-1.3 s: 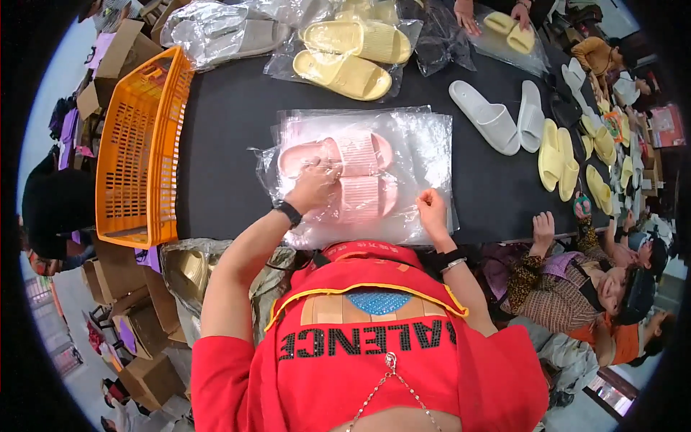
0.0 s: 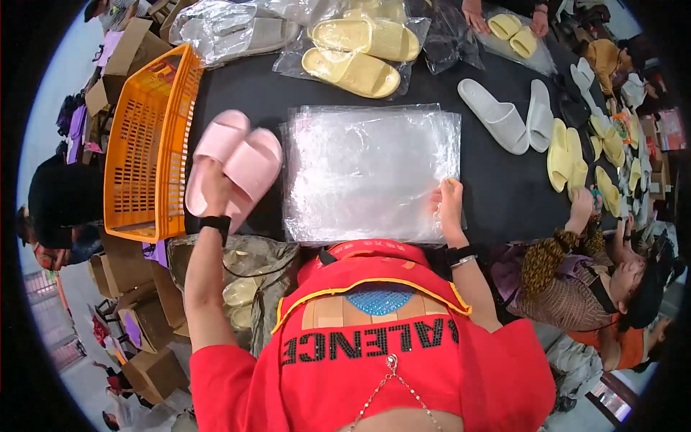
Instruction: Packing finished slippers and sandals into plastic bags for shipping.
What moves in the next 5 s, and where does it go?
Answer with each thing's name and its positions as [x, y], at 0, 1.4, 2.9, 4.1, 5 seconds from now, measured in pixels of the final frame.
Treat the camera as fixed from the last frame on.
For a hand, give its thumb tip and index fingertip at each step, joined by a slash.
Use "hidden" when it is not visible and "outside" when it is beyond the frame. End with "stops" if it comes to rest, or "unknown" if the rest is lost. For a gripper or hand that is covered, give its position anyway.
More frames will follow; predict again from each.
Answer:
pair of pink slippers: [234, 170] [273, 162] [562, 129] stops
pair of yellow slippers: hidden hidden hidden [210, 252] [203, 274]
clear plastic bag: hidden hidden hidden [212, 257] [204, 279]
left hand: [223, 171]/[224, 163] [265, 164]/[267, 155] [331, 205]/[338, 192] [216, 263]/[207, 263] [221, 291]/[218, 292]
right hand: [442, 184]/[441, 183] [394, 223]/[407, 189] [483, 141]/[493, 128] [341, 214]/[333, 205] [346, 210]/[345, 199]

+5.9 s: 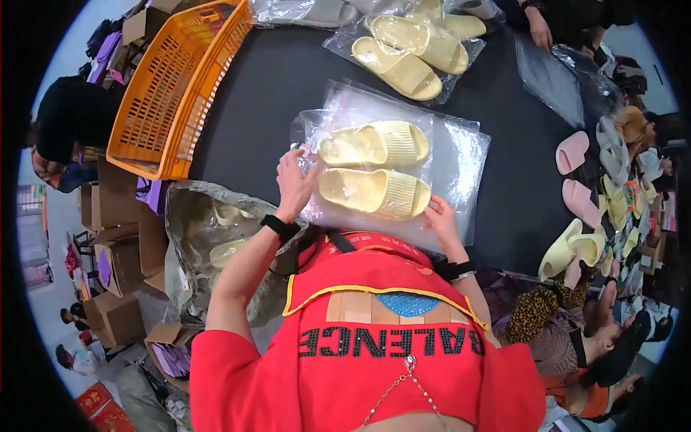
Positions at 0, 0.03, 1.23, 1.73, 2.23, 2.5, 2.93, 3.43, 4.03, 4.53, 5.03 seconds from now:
pair of yellow slippers: [375, 168] [374, 169] [379, 171] [326, 161] [241, 98] [370, 163] [379, 127] [414, 149] [320, 139] [404, 168] [572, 153]
clear plastic bag: [365, 170] [365, 170] [362, 175] [373, 177] [373, 176] [373, 177] [379, 172] [381, 174] [390, 173] [396, 166] [396, 166]
left hand: [318, 170]/[304, 152] [314, 168]/[298, 150] [376, 179]/[381, 172] [315, 165]/[318, 160] [225, 101]/[227, 94] [364, 155]/[367, 151] [385, 126]/[385, 123] [420, 151]/[420, 146] [312, 141]/[310, 137] [397, 172]/[401, 167] [384, 168]/[388, 163]
right hand: [425, 208]/[429, 197] [425, 207]/[429, 198] [432, 207]/[430, 208] [441, 219]/[439, 219] [447, 216]/[445, 214] [436, 216]/[445, 214] [430, 220]/[438, 219] [431, 220]/[433, 216] [450, 226]/[450, 220] [441, 207]/[453, 181] [577, 191]/[591, 190]

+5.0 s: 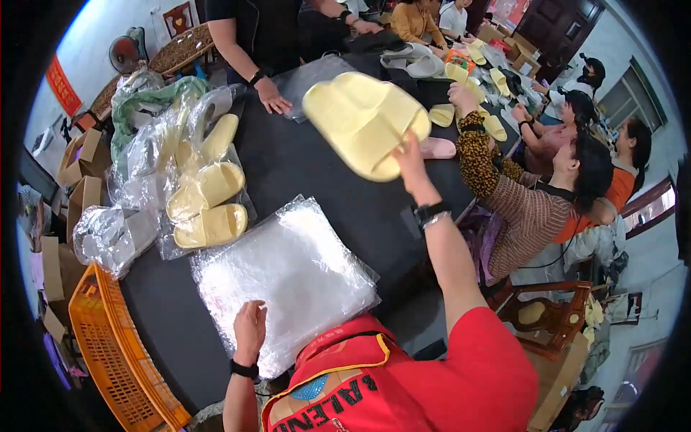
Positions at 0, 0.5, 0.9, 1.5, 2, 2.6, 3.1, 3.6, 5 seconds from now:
pair of yellow slippers: hidden hidden [234, 423] [246, 417] outside [249, 304] [268, 291] [271, 293] [299, 278]
clear plastic bag: hidden hidden [237, 428] [248, 424] outside [229, 327] [253, 311] [257, 308] [273, 312]
left hand: [263, 311]/[262, 305] [258, 348]/[254, 340] outside [236, 425]/[241, 422] outside [161, 366]/[171, 345] [250, 384]/[255, 361] [264, 309]/[258, 289] [290, 286]/[287, 278]
right hand: [391, 149]/[402, 129] [308, 278]/[300, 266] [313, 306]/[303, 301] [298, 315]/[289, 310] [294, 319]/[283, 313] [301, 285]/[298, 261] [317, 276]/[320, 267] [320, 272]/[323, 273] [348, 280]/[352, 269]

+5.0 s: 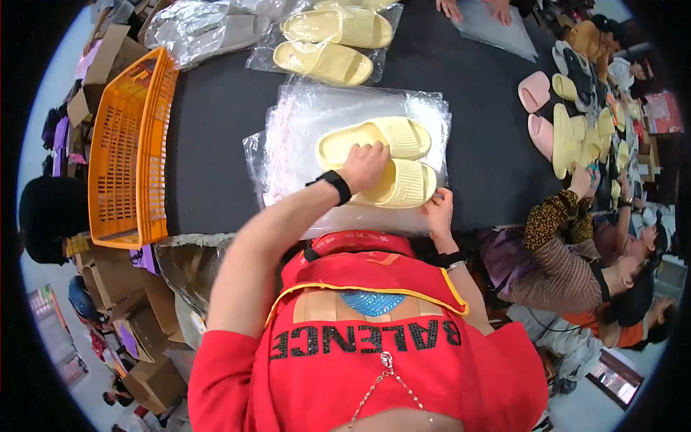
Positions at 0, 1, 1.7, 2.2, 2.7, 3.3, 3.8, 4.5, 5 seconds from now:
pair of yellow slippers: [378, 162] [282, 176] [375, 135] [568, 94] stops
clear plastic bag: [340, 175] [359, 165] [404, 173] [404, 173] hidden hidden hidden hidden hidden
left hand: [375, 162]/[378, 153] [274, 188]/[274, 180] [360, 156]/[370, 145] [329, 185]/[343, 157] [270, 183]/[254, 172] [257, 141]/[257, 141] [273, 134]/[272, 133] [287, 125]/[275, 112] [341, 109]/[333, 95]
right hand: [424, 197]/[432, 191] [429, 197]/[435, 192] [428, 167]/[428, 145] [514, 109]/[521, 100] [430, 178]/[436, 168] [429, 185]/[432, 183] [434, 191]/[438, 183] [434, 145]/[443, 144] [435, 139]/[436, 138]

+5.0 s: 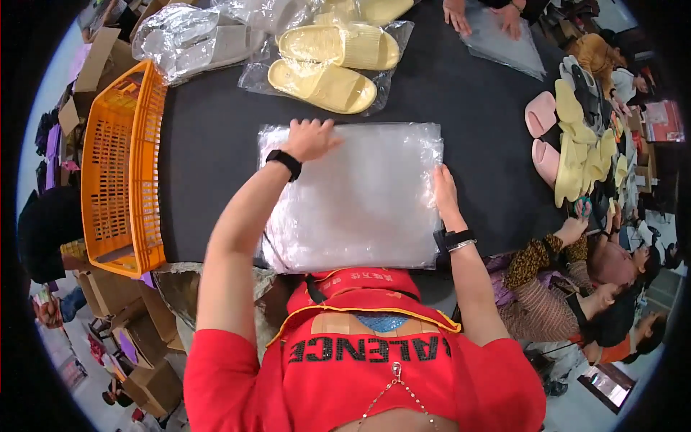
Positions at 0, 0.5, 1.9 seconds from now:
left hand: [341, 138]/[333, 120] [341, 162]/[341, 137] [234, 293]/[224, 282]
right hand: [438, 168]/[438, 164] [434, 181]/[436, 177] [372, 245]/[366, 205]

